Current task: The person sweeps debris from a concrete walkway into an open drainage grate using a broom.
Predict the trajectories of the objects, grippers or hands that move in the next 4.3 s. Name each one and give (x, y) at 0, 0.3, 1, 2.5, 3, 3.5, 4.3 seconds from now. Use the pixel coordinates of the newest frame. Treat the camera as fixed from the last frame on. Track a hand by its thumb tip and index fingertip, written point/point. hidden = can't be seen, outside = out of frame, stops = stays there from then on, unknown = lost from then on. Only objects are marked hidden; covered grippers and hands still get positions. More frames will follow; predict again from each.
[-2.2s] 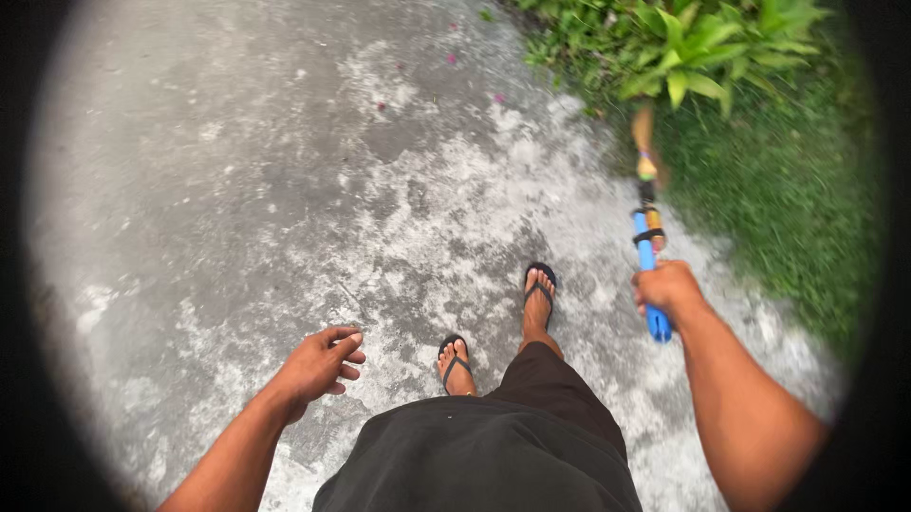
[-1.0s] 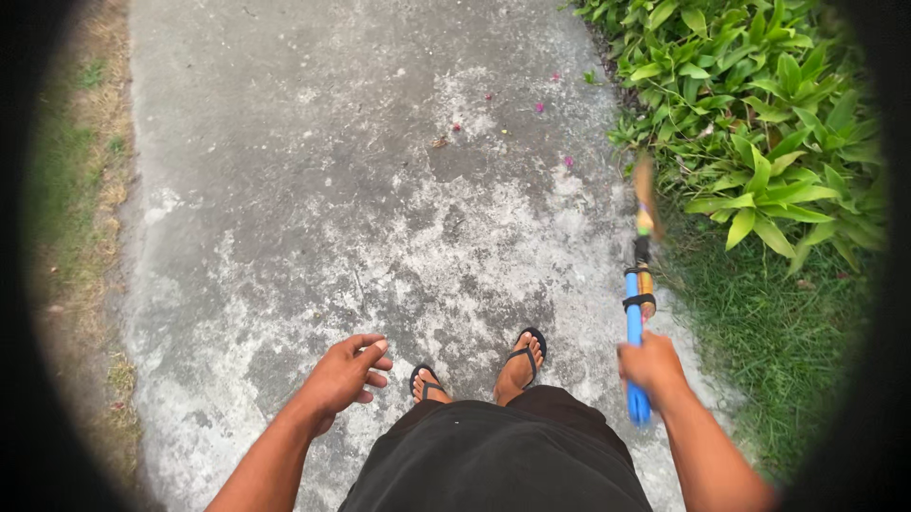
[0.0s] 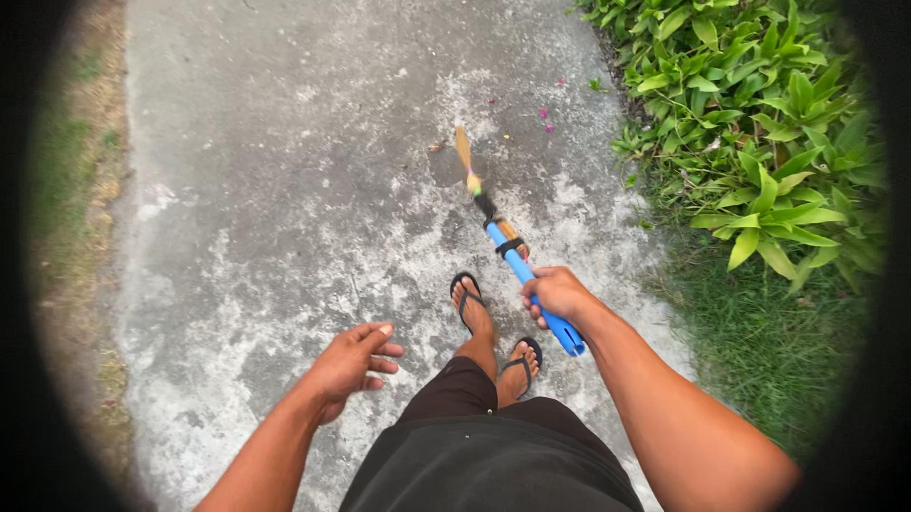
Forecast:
straw broom with blue handle: (501, 238) (589, 192) (547, 136) outside outside (458, 30) (678, 206)
left hand: (387, 326)/(393, 330) (383, 289)/(391, 296) (321, 203)/(333, 214) (409, 84)/(414, 107) (429, 135)/(433, 157) (536, 206)/(534, 220) (730, 209)/(715, 217)
right hand: (524, 292)/(526, 292) (575, 243)/(579, 247) (542, 160)/(548, 167) outside (482, 0)/outside (524, 45)/(534, 48) (676, 155)/(687, 146)

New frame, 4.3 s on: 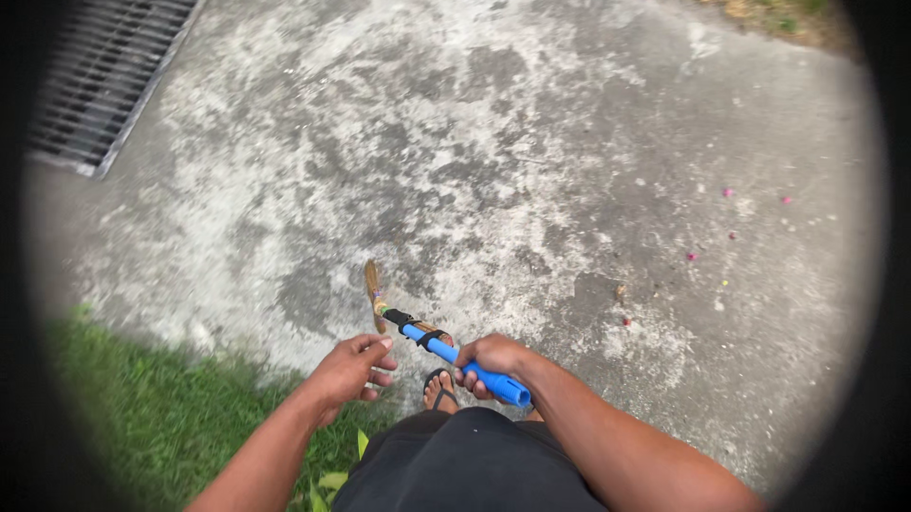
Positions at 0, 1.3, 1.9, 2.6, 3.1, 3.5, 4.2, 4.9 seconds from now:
straw broom with blue handle: (417, 331) (809, 380) (538, 249) (716, 219) (479, 140) (492, 132) (682, 114) (665, 55)
left hand: (387, 342)/(392, 346) (563, 350)/(552, 348) (499, 300)/(492, 306) (435, 218)/(434, 232) (425, 200)/(424, 215) (432, 173)/(427, 191) (512, 88)/(501, 109) (485, 73)/(479, 96)
right hand: (458, 360)/(460, 373) (818, 421)/(817, 432) (569, 305)/(564, 304) (713, 243)/(714, 245) (503, 192)/(501, 196) (525, 144)/(525, 149) (730, 148)/(726, 155) (671, 103)/(671, 110)

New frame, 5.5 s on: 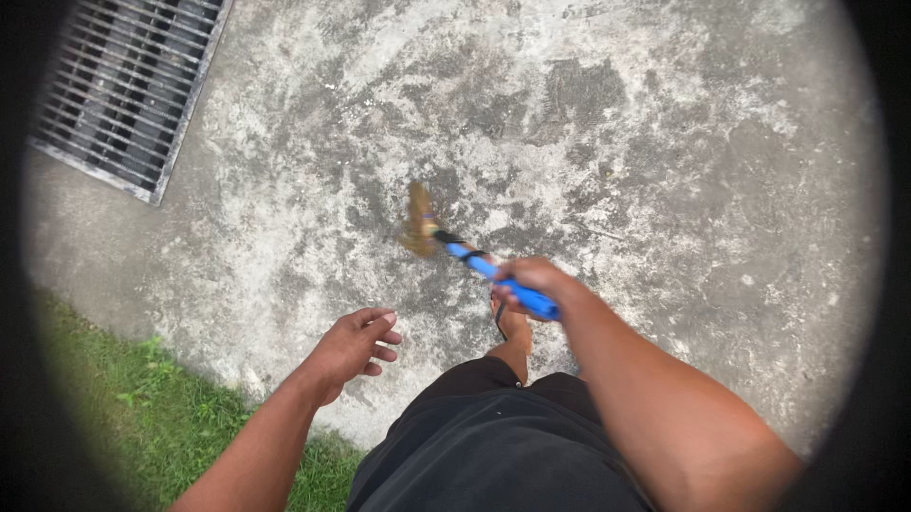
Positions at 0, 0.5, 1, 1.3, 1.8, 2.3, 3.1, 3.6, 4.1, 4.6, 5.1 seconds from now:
straw broom with blue handle: (461, 252) (783, 271) (525, 134) (640, 96) outside outside outside outside outside outside outside
left hand: (389, 317)/(390, 316) (414, 273)/(416, 274) (467, 178)/(462, 187) (504, 134)/(492, 146) (617, 62)/(600, 84) outside outside outside outside outside outside
right hand: (501, 274)/(496, 284) (771, 312)/(771, 322) (553, 181)/(551, 188) (691, 130)/(678, 127) outside (709, 25)/(698, 34) outside outside outside outside outside

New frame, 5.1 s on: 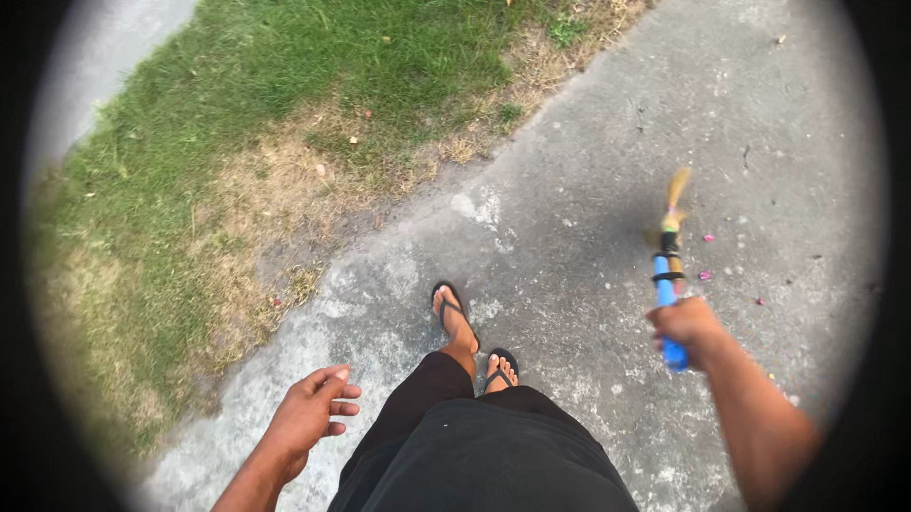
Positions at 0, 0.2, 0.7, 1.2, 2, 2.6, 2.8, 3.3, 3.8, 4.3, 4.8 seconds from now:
straw broom with blue handle: (666, 266) (584, 251) (648, 186) (543, 162) (684, 59) (691, 119) (738, 134) (767, 120) (865, 73) (766, 157) (612, 266)
left hand: (342, 373)/(348, 371) (369, 315)/(374, 317) (365, 166)/(374, 176) (393, 125)/(397, 140) (518, 39)/(510, 60) (561, 20)/(551, 41) outside/(581, 0) outside outside outside outside
right hand: (649, 317)/(655, 324) (603, 310)/(605, 319) (637, 233)/(638, 249) (590, 200)/(579, 201) (732, 84)/(725, 95) (731, 160)/(718, 165) (786, 167)/(773, 174) (812, 158)/(794, 162) (810, 110)/(802, 118) (683, 160)/(674, 164) (564, 241)/(561, 239)

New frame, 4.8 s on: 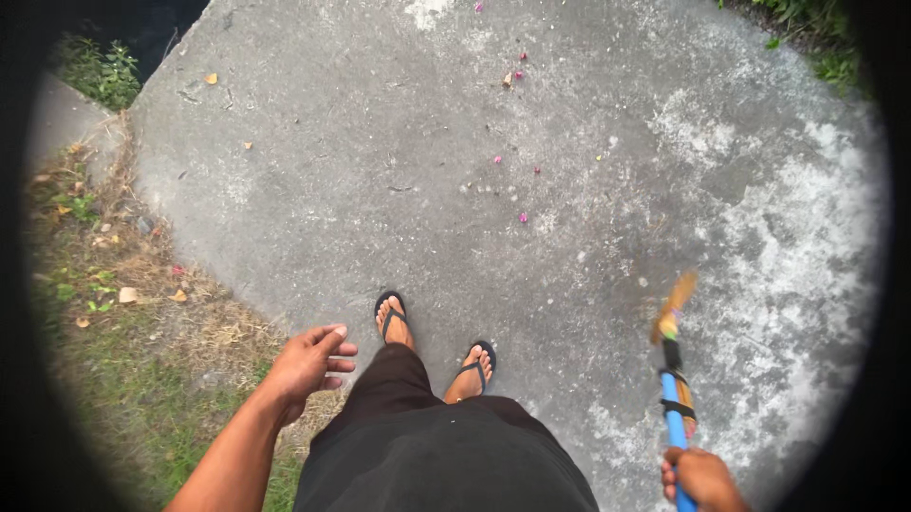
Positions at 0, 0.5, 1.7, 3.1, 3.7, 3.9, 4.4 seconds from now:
straw broom with blue handle: (675, 391) (546, 260) (320, 146) (557, 120) (585, 113) (520, 53) (713, 95)
left hand: (341, 330)/(348, 331) (244, 287)/(256, 292) (203, 228)/(220, 240) (336, 130)/(339, 147) (389, 100)/(387, 120) (407, 94)/(402, 114) (422, 39)/(421, 63)
right hand: (666, 449)/(667, 454) (527, 260)/(528, 259) (340, 183)/(341, 186) (564, 188)/(575, 169) (576, 139)/(577, 138) (537, 98)/(536, 102) (702, 127)/(699, 131)

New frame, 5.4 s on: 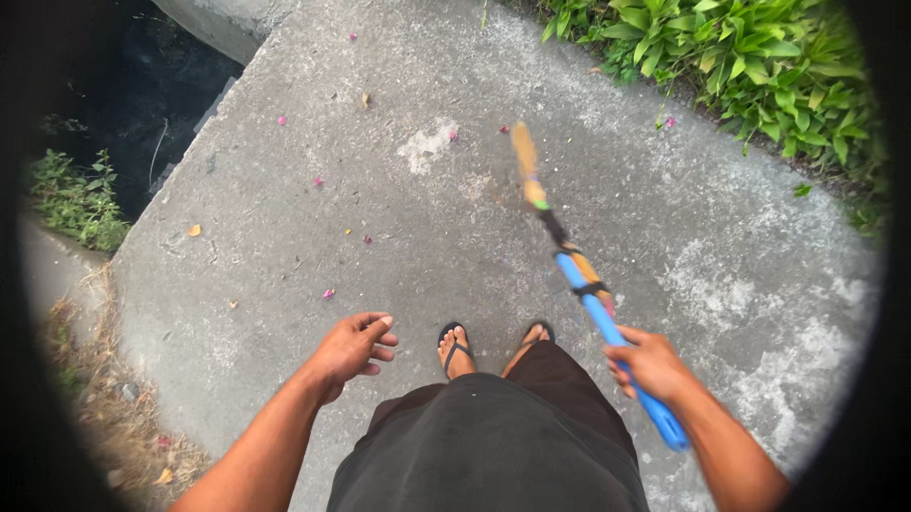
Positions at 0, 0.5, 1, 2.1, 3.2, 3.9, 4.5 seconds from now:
straw broom with blue handle: (578, 270) (699, 213) (485, 141) (677, 120) (629, 97) (567, 64) (583, 38)
left hand: (387, 321)/(389, 320) (390, 296)/(390, 302) (428, 262)/(423, 271) (473, 220)/(465, 232) (470, 231)/(461, 243) (407, 159)/(405, 178) (360, 126)/(362, 148)
right hand: (606, 350)/(599, 331) (688, 223)/(685, 222) (535, 173)/(543, 179) (706, 176)/(705, 183) (660, 139)/(666, 145) (600, 103)/(606, 112) (590, 76)/(594, 82)

